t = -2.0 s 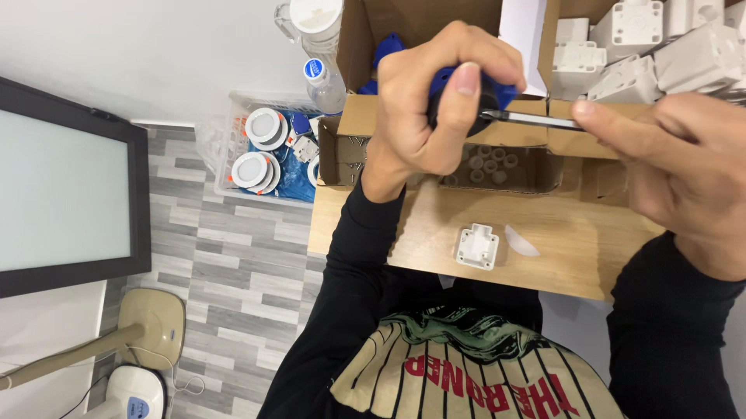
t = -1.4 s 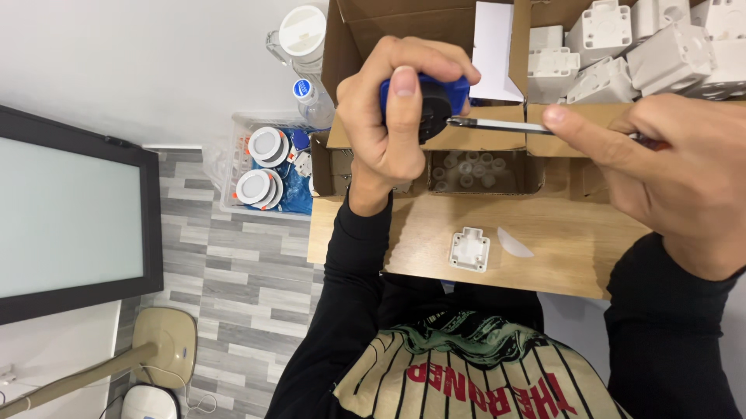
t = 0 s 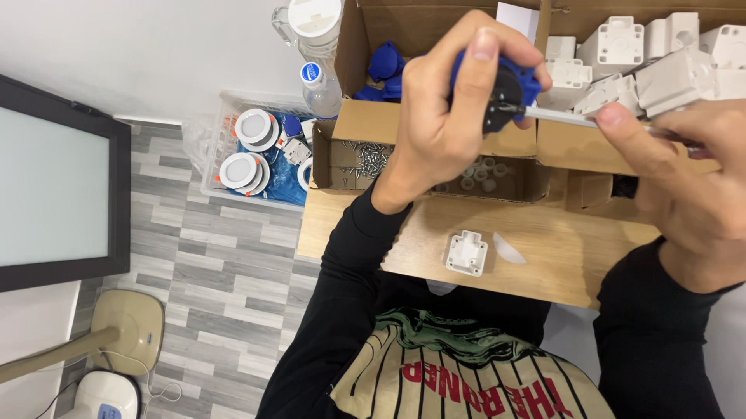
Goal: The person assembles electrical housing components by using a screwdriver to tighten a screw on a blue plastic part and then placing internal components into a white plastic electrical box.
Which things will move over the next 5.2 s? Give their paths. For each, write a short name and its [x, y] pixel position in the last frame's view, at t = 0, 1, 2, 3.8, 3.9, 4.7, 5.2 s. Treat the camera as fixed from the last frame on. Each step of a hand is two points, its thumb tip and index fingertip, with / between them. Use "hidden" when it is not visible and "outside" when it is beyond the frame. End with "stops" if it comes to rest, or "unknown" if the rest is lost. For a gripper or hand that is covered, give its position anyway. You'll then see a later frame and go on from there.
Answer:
blue and black socket with hinged lid: [499, 91] [509, 111] [491, 84] [443, 42] [507, 61] [592, 120] [578, 124]
orange-handled screwdriver: [635, 128] [589, 147] [597, 121] outside [734, 147] [677, 185] outside
left hand: [488, 40]/[529, 70] [506, 81]/[539, 91] [472, 23]/[506, 56] [490, 86]/outside [530, 108]/outside [589, 100]/[644, 62] [553, 77]/[632, 78]
right hand: [663, 112]/[605, 114] [588, 145]/[560, 129] [604, 119]/[553, 113] outside [684, 116]/[733, 57] [577, 172]/[618, 86] [716, 107]/[610, 110]

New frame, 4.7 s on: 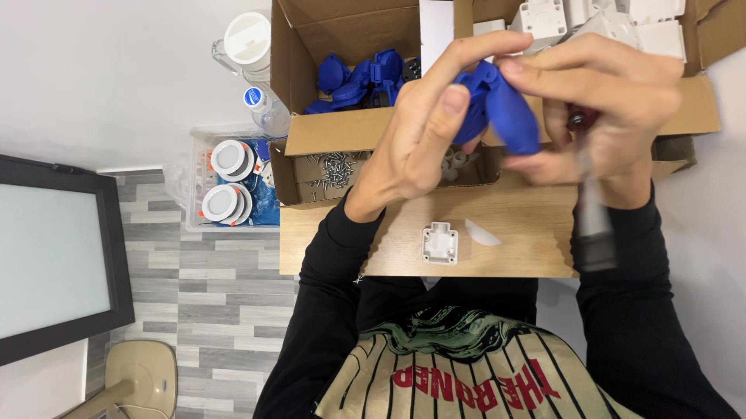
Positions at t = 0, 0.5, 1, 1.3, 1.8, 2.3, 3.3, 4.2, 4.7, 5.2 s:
blue and black socket with hinged lid: [490, 105] [479, 111] [470, 113] [473, 107] [468, 112] [463, 108] [480, 83] [321, 40] [333, 36] hidden
orange-handled screwdriver: [585, 151] [636, 92] [543, 172] [538, 169] [613, 114] [533, 170] [594, 122] [474, 233] [453, 230] [510, 207]
white plastic electrical box: [439, 243] [439, 243] [439, 243] [439, 243] [439, 243] [439, 243] [439, 243] [439, 243] [430, 251] [441, 201]
left hand: [459, 91]/[521, 44] [425, 75]/[513, 61] [437, 90]/[512, 47] [447, 99]/[507, 37] [411, 84]/[497, 69] [435, 99]/[498, 34] [491, 118]/[488, 32] [336, 13]/outside [367, 49]/outside [401, 60]/[361, 11]
right hand: [497, 155]/[513, 68] [592, 74]/[518, 91] [461, 157]/[496, 114] [457, 149]/[492, 105] [565, 106]/[517, 94] [451, 152]/[481, 107] [514, 83]/[518, 52] [472, 222]/[446, 237] [448, 260]/[441, 234] [472, 247]/[445, 184]

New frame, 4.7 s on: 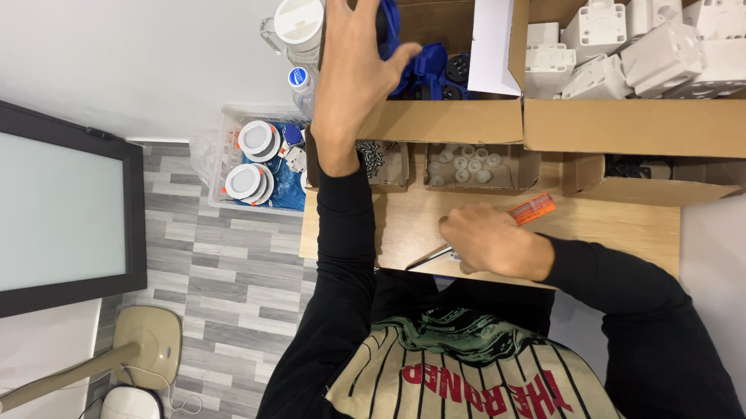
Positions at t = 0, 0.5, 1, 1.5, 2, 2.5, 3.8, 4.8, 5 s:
orange-handled screwdriver: [478, 234] [548, 215] [627, 197] [651, 192] [645, 199] [645, 197] [638, 204] [644, 192] [655, 176]
white plastic electrical box: [455, 253] [483, 200] [553, 133] [578, 138] [581, 144] [594, 144] [587, 134] [553, 141] [506, 165]
left hand: [418, 42]/outside [463, 54]/[430, 0] [546, 191]/[565, 68] [516, 187]/[562, 62] [513, 185]/[565, 47] [516, 203]/[567, 49] [524, 204]/[543, 66] [516, 205]/[511, 78] [525, 208]/[523, 106]
right hand: [469, 264]/[465, 237] [503, 252]/[482, 185] [537, 162]/[577, 123] [536, 173]/[617, 124] [558, 177]/[605, 131] [563, 180]/[606, 130] [558, 163]/[606, 134] [546, 165]/[610, 122] [559, 153]/[614, 85]

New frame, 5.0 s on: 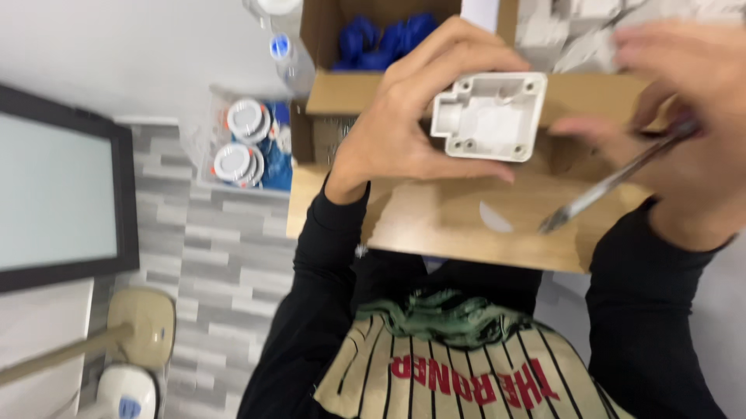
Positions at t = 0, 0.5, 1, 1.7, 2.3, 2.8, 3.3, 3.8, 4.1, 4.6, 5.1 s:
orange-handled screwdriver: [659, 148] [577, 181] [541, 177] [545, 170] stops
white plastic electrical box: [490, 116] [443, 199] [438, 202] [446, 199] [451, 201] [449, 197] stops
translucent half-round plastic piece: [494, 218] [494, 218] [494, 218] [502, 210] [520, 258] hidden hidden hidden hidden hidden hidden
left hand: [517, 181]/[518, 64] [460, 223]/[454, 175] [456, 220]/[445, 181] [464, 217]/[452, 177] [468, 217]/[455, 179] [470, 214]/[455, 177] [467, 210]/[456, 178] stops
right hand: [557, 124]/[620, 46] [543, 196]/[547, 168] [534, 174]/[529, 174] [482, 215]/[495, 197] [509, 232]/[508, 238] [463, 203]/[457, 207] [456, 207]/[452, 210] stops

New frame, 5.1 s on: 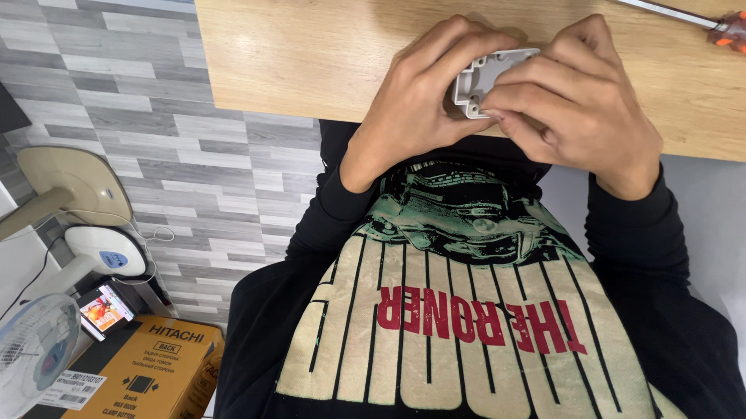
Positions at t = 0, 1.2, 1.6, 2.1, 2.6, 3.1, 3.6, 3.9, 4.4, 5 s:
white plastic electrical box: [490, 83] [489, 83] [488, 84] [489, 83] [487, 81] [486, 80] [488, 81] [485, 81] [481, 80] [473, 79]
left hand: [523, 113]/[515, 42] [521, 105]/[514, 42] [522, 113]/[514, 42] [522, 110]/[513, 41] [521, 106]/[513, 40] [519, 106]/[511, 43] [517, 108]/[510, 41] [520, 113]/[509, 42] [516, 114]/[506, 42] [511, 102]/[503, 44]
right hand: [491, 94]/[493, 100] [485, 92]/[490, 95] [487, 99]/[488, 99] [488, 94]/[491, 98] [486, 93]/[490, 96] [483, 95]/[490, 95] [488, 95]/[492, 94] [489, 92]/[491, 94] [491, 90]/[485, 99] [474, 89]/[471, 91]

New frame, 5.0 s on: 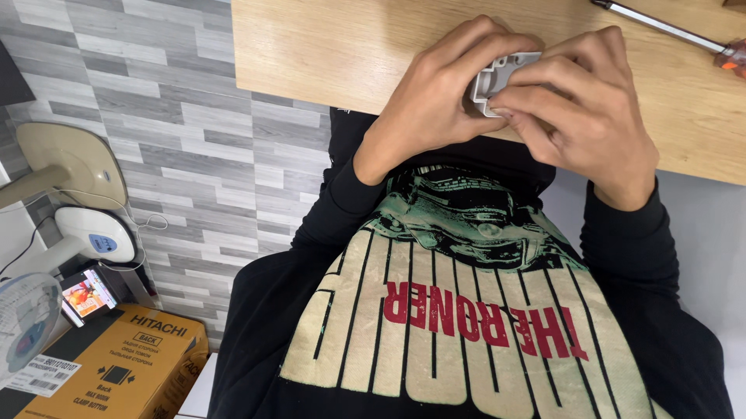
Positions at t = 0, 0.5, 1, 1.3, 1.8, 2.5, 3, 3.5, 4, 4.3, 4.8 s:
white plastic electrical box: [501, 83] [503, 84] [503, 83] [504, 85] [505, 83] [508, 84] [506, 83] [506, 84] [519, 87] [513, 88] [509, 97]
translucent half-round plastic piece: hidden hidden hidden hidden hidden hidden hidden hidden [568, 97] [620, 80] [638, 101]
left hand: [535, 107]/[533, 52] [537, 112]/[532, 52] [534, 107]/[533, 52] [535, 111]/[534, 52] [539, 119]/[535, 52] [522, 105]/[537, 50] [538, 119]/[536, 50] [534, 111]/[536, 50] [537, 120]/[538, 52] [528, 124]/[534, 53] [525, 138]/[525, 66]
right hand: [498, 95]/[495, 96] [507, 94]/[502, 101] [509, 91]/[502, 99] [504, 94]/[502, 101] [503, 93]/[499, 98] [499, 98]/[502, 100] [502, 96]/[503, 101] [502, 98]/[503, 102] [573, 92]/[576, 88] [612, 82]/[626, 65] [641, 105]/[639, 85]

